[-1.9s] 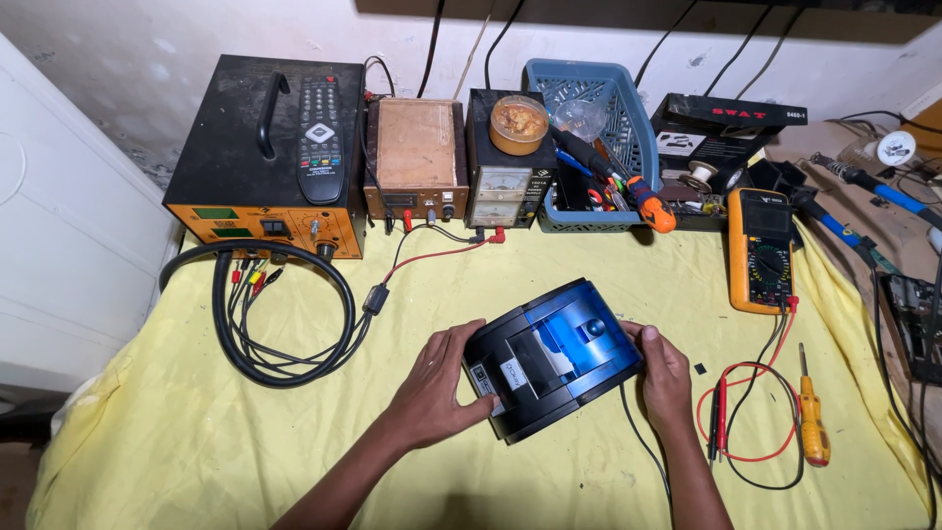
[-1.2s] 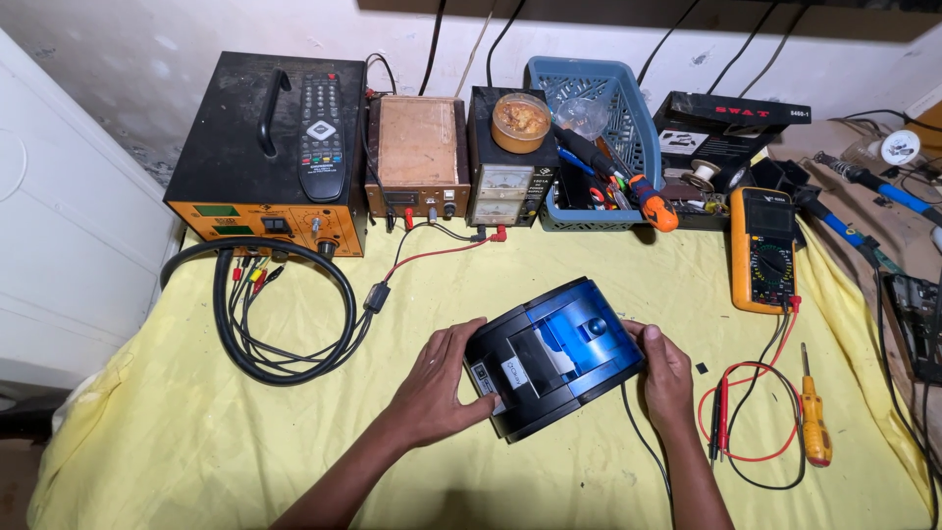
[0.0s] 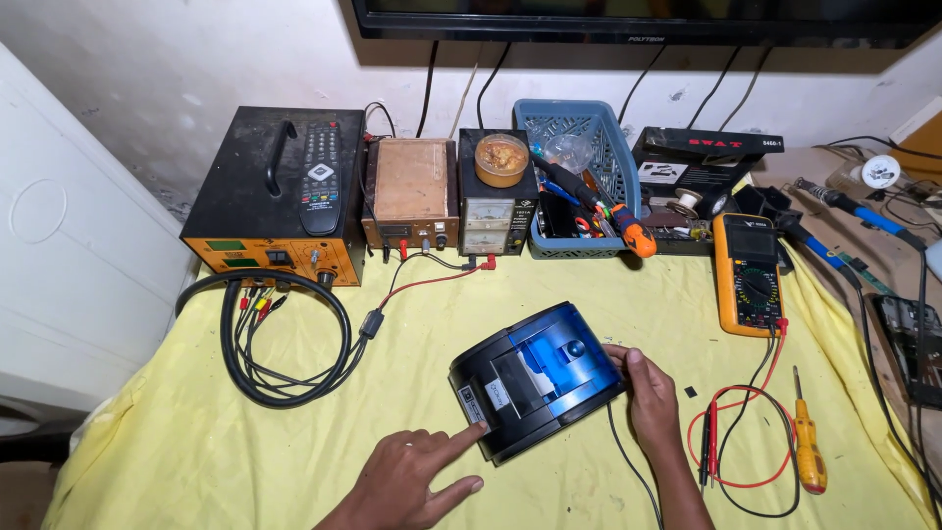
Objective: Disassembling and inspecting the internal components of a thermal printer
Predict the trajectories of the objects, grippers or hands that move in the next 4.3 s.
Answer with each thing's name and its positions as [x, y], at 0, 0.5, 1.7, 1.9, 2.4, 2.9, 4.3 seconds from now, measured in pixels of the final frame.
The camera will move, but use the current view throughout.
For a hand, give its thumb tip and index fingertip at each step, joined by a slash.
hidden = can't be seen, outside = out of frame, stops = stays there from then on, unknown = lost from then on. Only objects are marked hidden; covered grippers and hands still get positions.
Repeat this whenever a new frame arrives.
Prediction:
black thermal printer with blue lid: [536, 381] [535, 381] [536, 382] [536, 383] [535, 380] [536, 386] [516, 395]
left hand: [477, 480]/[480, 426] [477, 479]/[481, 426] [480, 479]/[481, 423] [478, 481]/[482, 425] [483, 439]/[482, 404] [471, 423]/[455, 366] [478, 432]/[442, 357]
right hand: [635, 351]/[601, 350] [634, 351]/[600, 350] [634, 351]/[601, 349] [633, 351]/[601, 349] [558, 432]/[572, 397] [555, 431]/[554, 376] [530, 353]/[516, 326]

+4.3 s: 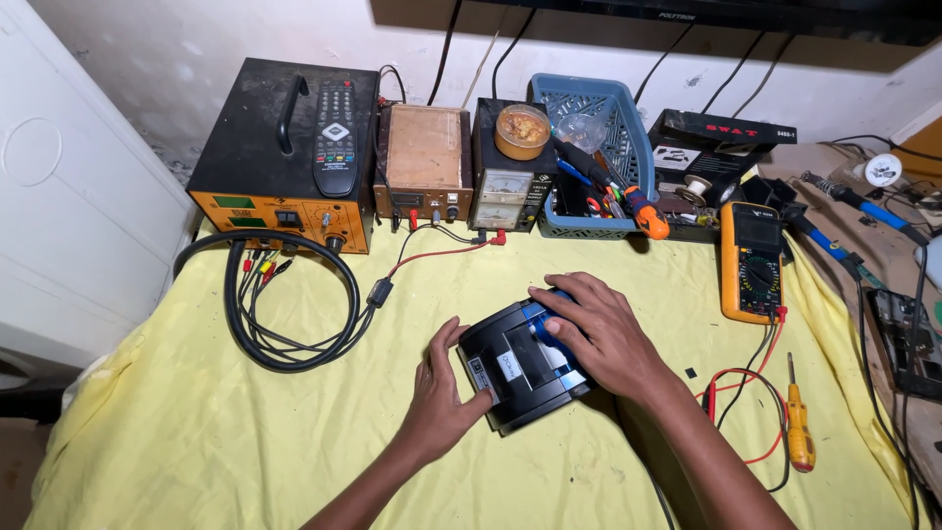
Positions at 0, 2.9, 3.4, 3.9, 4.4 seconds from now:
left hand: [487, 395]/[455, 320] [470, 391]/[461, 324] stops
right hand: [550, 319]/[534, 293] [551, 313]/[535, 292] [551, 314]/[535, 292] [551, 314]/[537, 290] [518, 348]/[516, 281]

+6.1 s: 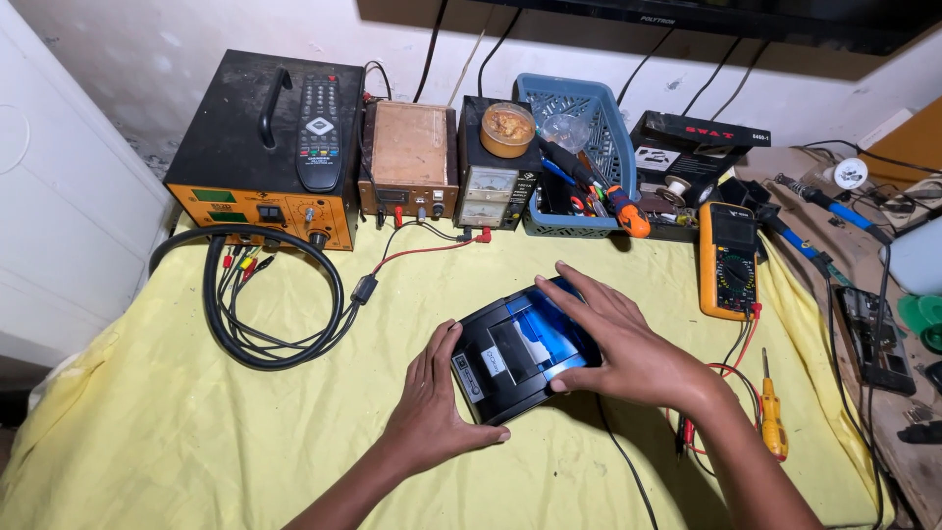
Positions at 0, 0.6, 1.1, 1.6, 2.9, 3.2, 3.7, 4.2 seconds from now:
black thermal printer with blue lid: [524, 350] [531, 346] [527, 351] [524, 350] [528, 350] [533, 346] [533, 344] [519, 295]
left hand: [505, 435]/[452, 324] [505, 427]/[448, 318] [456, 363]/[440, 317] [453, 366]/[438, 316] [460, 375]/[447, 318] [516, 445]/[481, 322] [501, 422]/[480, 320] [466, 321]/[463, 271]

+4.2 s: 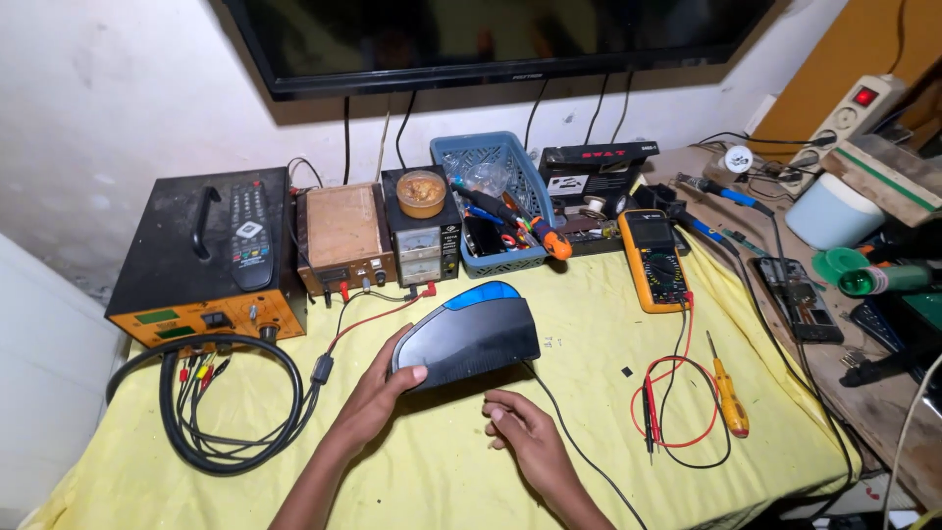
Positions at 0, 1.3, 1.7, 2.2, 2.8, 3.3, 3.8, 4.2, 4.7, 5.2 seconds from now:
black thermal printer with blue lid: [468, 339] [426, 312] [431, 315] [433, 316] [435, 315] [430, 313] [412, 309] [412, 309] [413, 308] [432, 311]
black power cable with barrel plug: [580, 452] [546, 468] [545, 472] [545, 473] [542, 474] [544, 480] [622, 470] [678, 454] [666, 451] [640, 333]
left hand: [421, 375]/[415, 329] [361, 351]/[400, 355] [368, 343]/[404, 356] [374, 347]/[405, 355] [377, 348]/[401, 353] [372, 345]/[401, 352] [346, 342]/[386, 340] [348, 343]/[390, 342] [350, 345]/[389, 341] [396, 367]/[433, 357]
right hand: [495, 413]/[482, 401] [447, 363]/[436, 355] [442, 357]/[442, 359] [447, 354]/[444, 359] [439, 363]/[450, 360] [436, 363]/[451, 354] [587, 338]/[582, 322] [683, 317]/[675, 294] [631, 344]/[634, 325] [461, 353]/[498, 318]

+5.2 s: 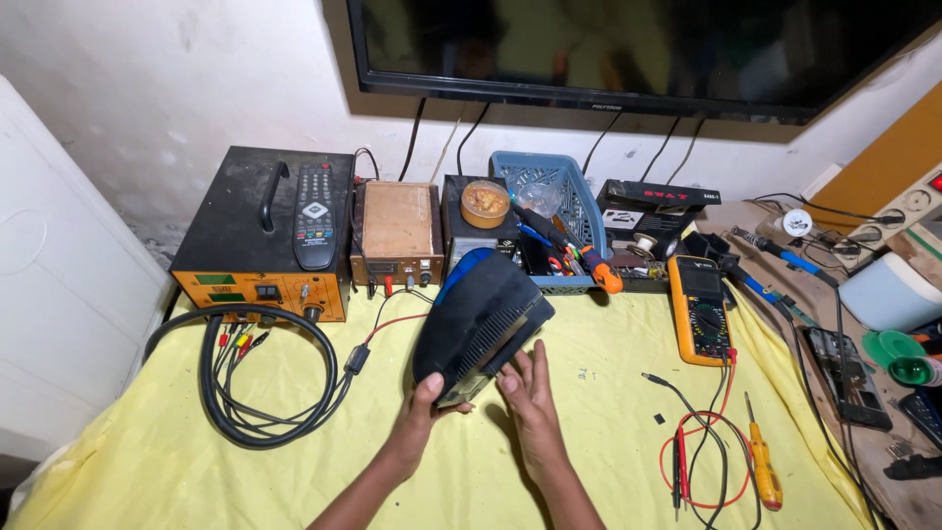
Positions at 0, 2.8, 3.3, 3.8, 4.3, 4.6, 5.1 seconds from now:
black thermal printer with blue lid: [478, 325] [496, 331] [501, 330] [507, 332] [489, 327] [502, 326] [504, 326]
left hand: [438, 376]/[470, 371] [460, 372]/[452, 345] [494, 387]/[452, 339] [510, 390]/[459, 328] [490, 381]/[443, 329] [480, 370]/[439, 322] [493, 315]/[449, 280]

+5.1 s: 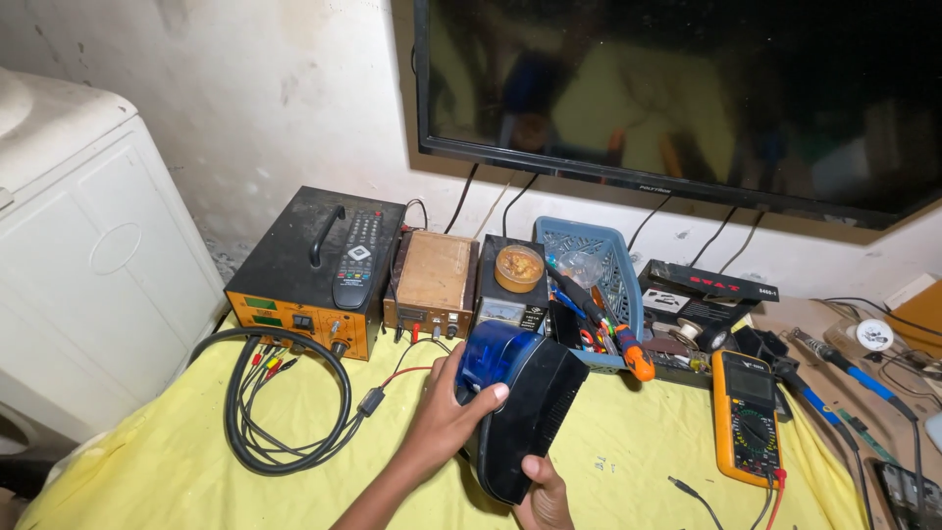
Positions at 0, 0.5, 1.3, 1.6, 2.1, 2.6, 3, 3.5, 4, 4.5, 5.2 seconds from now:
left hand: [503, 393]/[468, 346] [500, 391]/[459, 343] [500, 402]/[446, 335] [497, 398]/[446, 348] [496, 394]/[447, 355] [499, 395]/[446, 339] [523, 459]/[445, 374] [510, 462]/[445, 374] [503, 459]/[443, 375] [501, 458]/[435, 378] [498, 459]/[435, 380]

